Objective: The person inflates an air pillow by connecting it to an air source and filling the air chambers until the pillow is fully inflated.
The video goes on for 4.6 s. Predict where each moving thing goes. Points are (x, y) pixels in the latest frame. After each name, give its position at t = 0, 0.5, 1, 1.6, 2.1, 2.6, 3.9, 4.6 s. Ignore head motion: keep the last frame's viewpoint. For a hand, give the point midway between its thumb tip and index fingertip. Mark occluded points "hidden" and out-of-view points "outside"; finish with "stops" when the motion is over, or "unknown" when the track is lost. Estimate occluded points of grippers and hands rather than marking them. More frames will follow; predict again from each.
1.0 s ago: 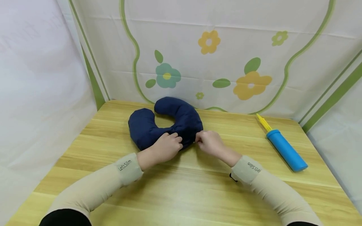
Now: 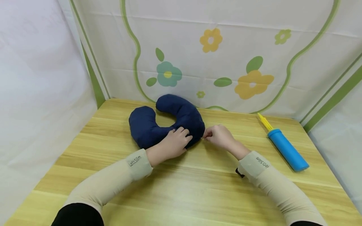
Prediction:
navy U-shaped neck pillow: (171, 126) (172, 126) (173, 126) (173, 127) (173, 127) (174, 128) (178, 136) (192, 139)
left hand: (189, 144) (187, 144) (186, 145) (186, 146) (189, 145) (174, 132) (150, 130) (166, 144)
right hand: (205, 139) (208, 133) (209, 127) (209, 124) (208, 125) (208, 126) (211, 128) (220, 129)

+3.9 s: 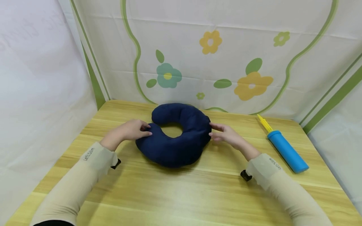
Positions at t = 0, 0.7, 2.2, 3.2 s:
navy U-shaped neck pillow: (178, 137) (191, 140) (197, 132) (195, 130)
left hand: (150, 131) (166, 145) (168, 122) (169, 129)
right hand: (210, 129) (220, 130) (225, 133) (224, 124)

